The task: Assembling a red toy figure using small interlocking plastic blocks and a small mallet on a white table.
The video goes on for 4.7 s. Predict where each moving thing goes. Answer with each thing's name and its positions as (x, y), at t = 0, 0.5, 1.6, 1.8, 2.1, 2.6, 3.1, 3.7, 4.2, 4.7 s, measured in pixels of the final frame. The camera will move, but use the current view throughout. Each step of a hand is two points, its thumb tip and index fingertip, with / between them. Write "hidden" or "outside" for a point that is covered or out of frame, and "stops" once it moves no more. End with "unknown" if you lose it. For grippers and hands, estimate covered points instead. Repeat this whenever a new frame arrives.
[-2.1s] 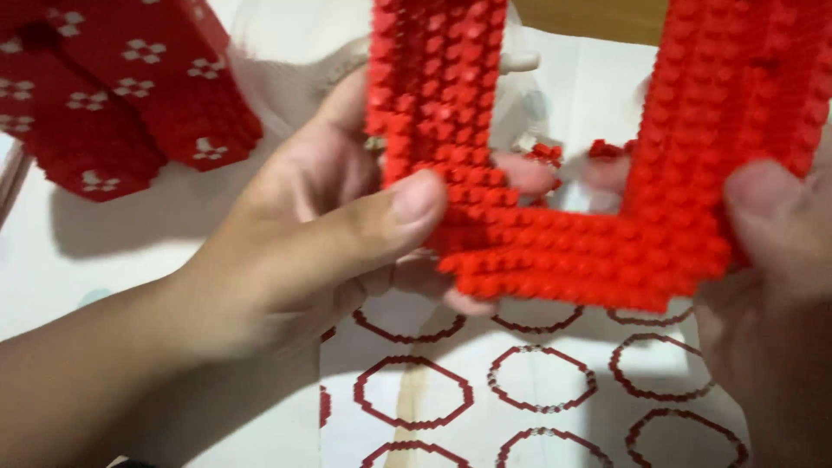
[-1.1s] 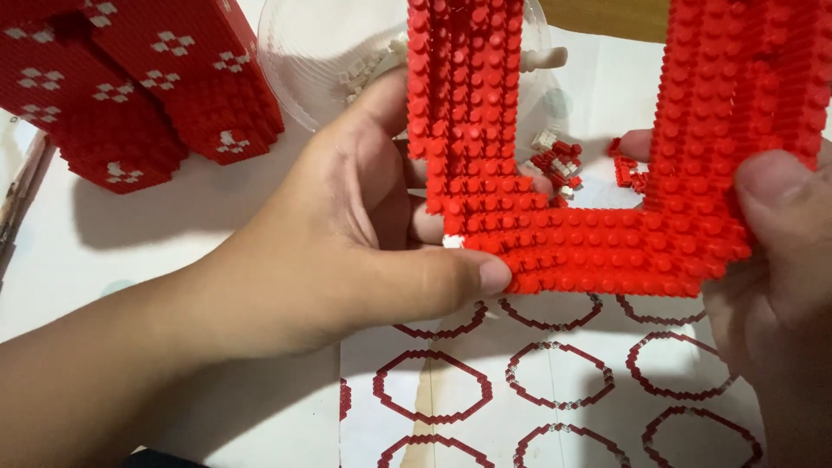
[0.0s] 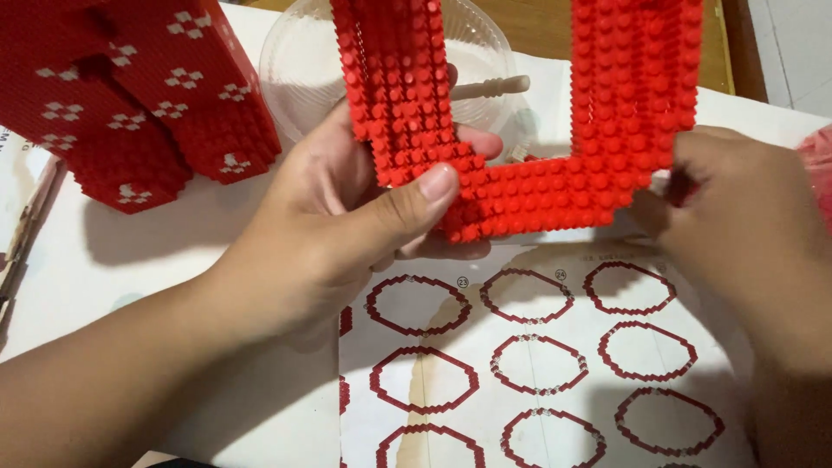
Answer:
red ring-shaped block assembly: (517, 72) (531, 95) (526, 104) (533, 108) (549, 110) (568, 119) (558, 119) (542, 103) (540, 108) (534, 109)
small red brick: hidden hidden (662, 153) (708, 150) (733, 235) (614, 225) (553, 269) hidden hidden hidden
small red brick: hidden hidden (576, 306) (599, 407) stops
left hand: (444, 186)/(447, 120) (443, 181)/(456, 136) (453, 191)/(459, 148) (458, 201)/(464, 142) (469, 207)/(477, 140) (493, 238)/(495, 162) (499, 276)/(497, 189) (479, 239)/(486, 182) (472, 237)/(485, 167) (475, 241)/(506, 160)
right hand: (625, 201)/(637, 194) (619, 239)/(627, 224) (674, 165)/(684, 144) (711, 180)/(723, 153) (777, 246)/(789, 261) (631, 234)/(639, 253) (575, 293)/(567, 289) (555, 310)/(546, 291) (544, 299)/(567, 289) (543, 297)/(556, 289)

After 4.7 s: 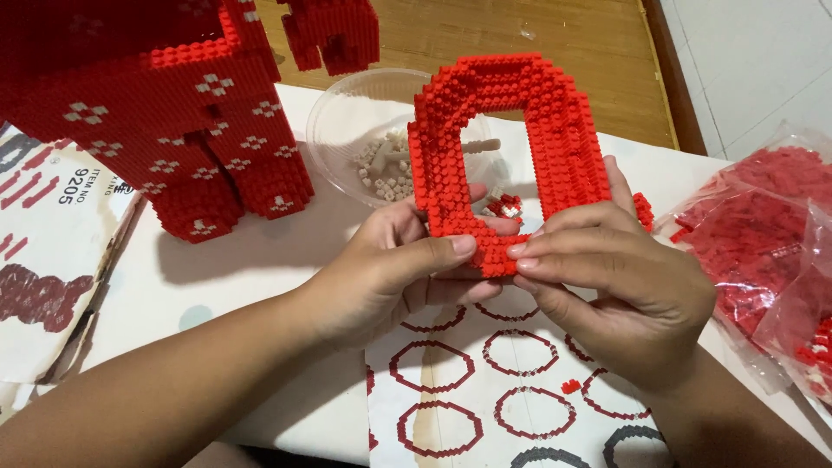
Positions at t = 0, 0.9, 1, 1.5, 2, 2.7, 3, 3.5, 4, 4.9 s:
red ring-shaped block assembly: (503, 162) (506, 170) (505, 171) (526, 210) (532, 215) (531, 208) (543, 222) (548, 261) (533, 261) (518, 272)
left hand: (471, 244)/(488, 195) (474, 243)/(502, 223) (469, 241)/(499, 215) (468, 238)/(518, 244) (465, 235)/(517, 240) (468, 242)/(516, 238) (454, 222)/(527, 240) (491, 292)/(505, 244) (502, 315)/(508, 268) (506, 333)/(510, 289)
right hand: (517, 282)/(524, 274) (527, 286)/(526, 272) (526, 285)/(524, 272) (523, 303)/(548, 268) (517, 298)/(541, 271) (517, 312)/(521, 277) (545, 325)/(565, 267) (525, 322)/(558, 264) (509, 309)/(546, 270) (518, 327)/(533, 289)

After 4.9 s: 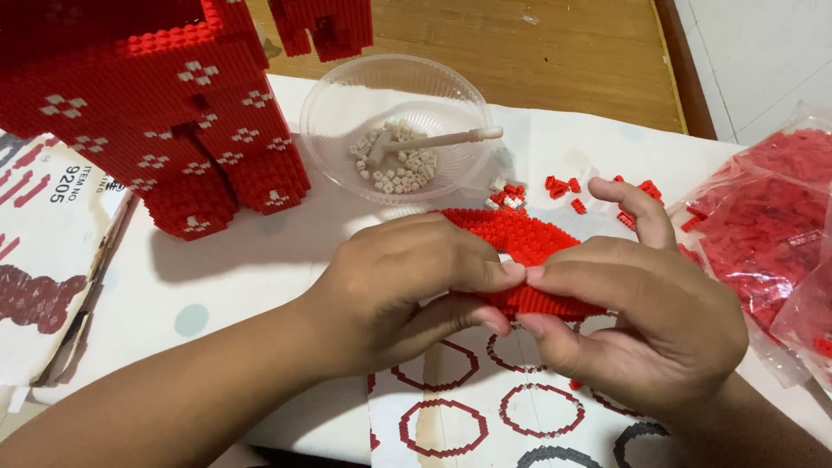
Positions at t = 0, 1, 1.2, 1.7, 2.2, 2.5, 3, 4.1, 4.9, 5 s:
red ring-shaped block assembly: (520, 264) (527, 265) (537, 264) (599, 180) (492, 124) (479, 121) (463, 124) (491, 131) (503, 151) (504, 152)
small red brick: (576, 385) (576, 385) (576, 385) (576, 385) (576, 385) (576, 385) (555, 263) stops
left hand: (507, 329)/(511, 282) (492, 319)/(500, 270) (498, 333)/(506, 272) (437, 220)/(439, 119) (447, 210)/(447, 167) (448, 205)/(445, 156) (443, 196)/(436, 146) (441, 211)/(452, 167) (465, 246)/(464, 199) (465, 248)/(462, 202)
right hand: (520, 322)/(536, 281) (502, 334)/(547, 255) (532, 343)/(567, 319) (574, 298)/(584, 270) (569, 337)/(612, 296) (574, 421)/(582, 366) (558, 277)/(565, 278) (575, 261)/(556, 199) (584, 210)/(557, 207) (584, 212)/(559, 204)

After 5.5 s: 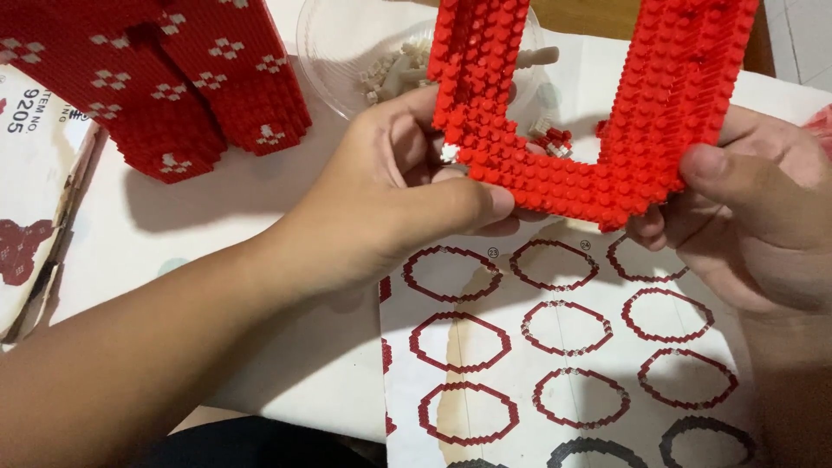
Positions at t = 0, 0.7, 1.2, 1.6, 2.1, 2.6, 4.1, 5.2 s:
red ring-shaped block assembly: (581, 72) (556, 49) (528, 17) (540, 15) (552, 27) (545, 39) (549, 49) (563, 56)
small red brick: hidden hidden (693, 133) (688, 129) (758, 82) (740, 108) (635, 192) (573, 233)
left hand: (513, 202)/(502, 157) (495, 140)/(499, 78) (468, 84)/(486, 87) (471, 87)/(490, 63) (473, 94)/(501, 84) (490, 123)/(505, 103) (483, 122)/(528, 125) (513, 182)/(526, 90)
right hand: (684, 160)/(626, 139) (782, 71)/(695, 90) (718, 134)/(702, 125) (691, 133)/(692, 148) (747, 95)/(756, 88) (742, 112)/(765, 92) (625, 194)/(646, 183) (600, 256)/(598, 220)

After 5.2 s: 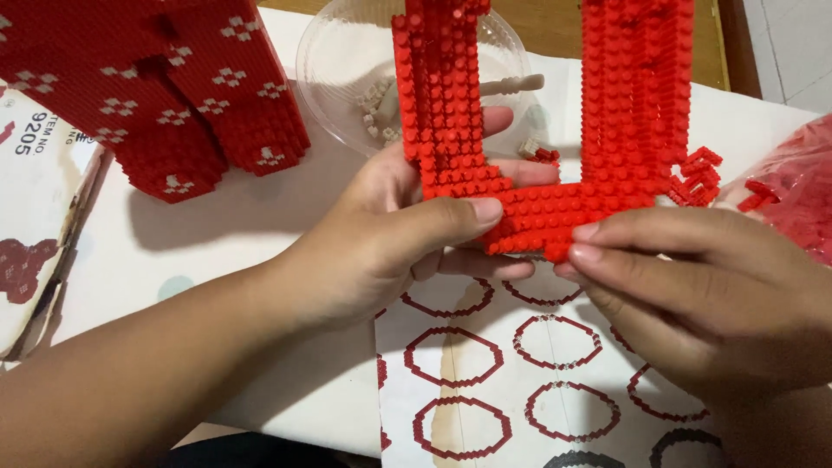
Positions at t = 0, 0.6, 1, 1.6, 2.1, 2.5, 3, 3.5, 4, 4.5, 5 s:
red ring-shaped block assembly: (539, 91) (543, 87) (542, 89) (538, 85) (540, 82) (549, 81) (557, 94) (557, 102) (563, 91) (572, 99) (570, 112)
small red brick: (558, 252) (544, 262) (540, 262) (539, 257) (541, 263) (548, 269) (562, 281) (564, 294) (560, 298) stops
left hand: (495, 207)/(509, 118) (494, 211)/(510, 116) (496, 214)/(509, 117) (497, 218)/(505, 118) (501, 218)/(511, 128) (504, 217)/(520, 138) (531, 268)/(531, 152) (545, 292)/(520, 160) (544, 295)/(527, 154) (543, 304)/(539, 146) (540, 304)/(532, 152)
right hand: (584, 274)/(580, 240) (586, 306)/(568, 267) (581, 299)/(560, 266) (576, 276)/(556, 255) (571, 268)/(565, 252) (583, 272)/(565, 264) (616, 321)/(591, 267) (570, 296)/(574, 282) (568, 308)/(575, 305) (574, 307)/(583, 296) (573, 326)/(578, 291)

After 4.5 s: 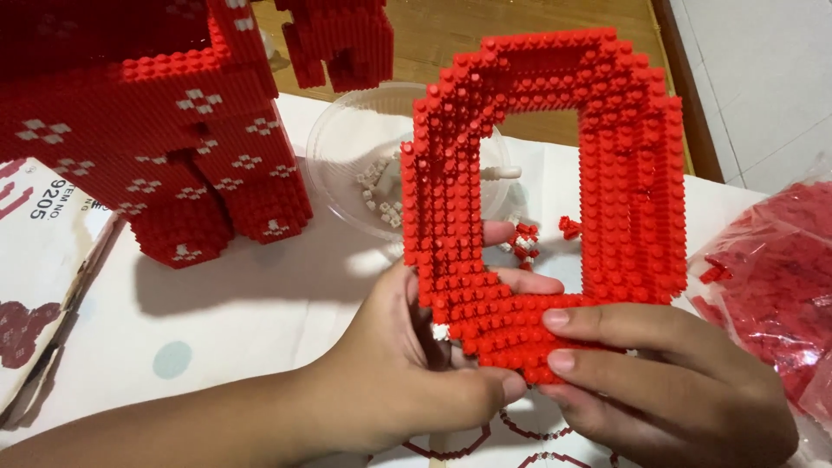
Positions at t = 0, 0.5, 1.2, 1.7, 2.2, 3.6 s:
red ring-shaped block assembly: (539, 202) (540, 209) (542, 206) (494, 154) (493, 170) (533, 198)
small red brick: hidden hidden hidden (574, 314) (574, 314) (550, 311)
small red brick: (539, 374) (538, 377) (537, 371) (514, 299) (508, 299) (533, 347)
left hand: (520, 384)/(514, 238) (518, 384)/(509, 241) (528, 392)/(512, 242) (489, 307)/(471, 185) (487, 295)/(477, 197) (509, 343)/(497, 221)
right hand: (551, 382)/(558, 372) (552, 399)/(554, 365) (595, 426)/(558, 352) (619, 266)/(620, 262) (584, 317)/(558, 297) (555, 323)/(555, 326)

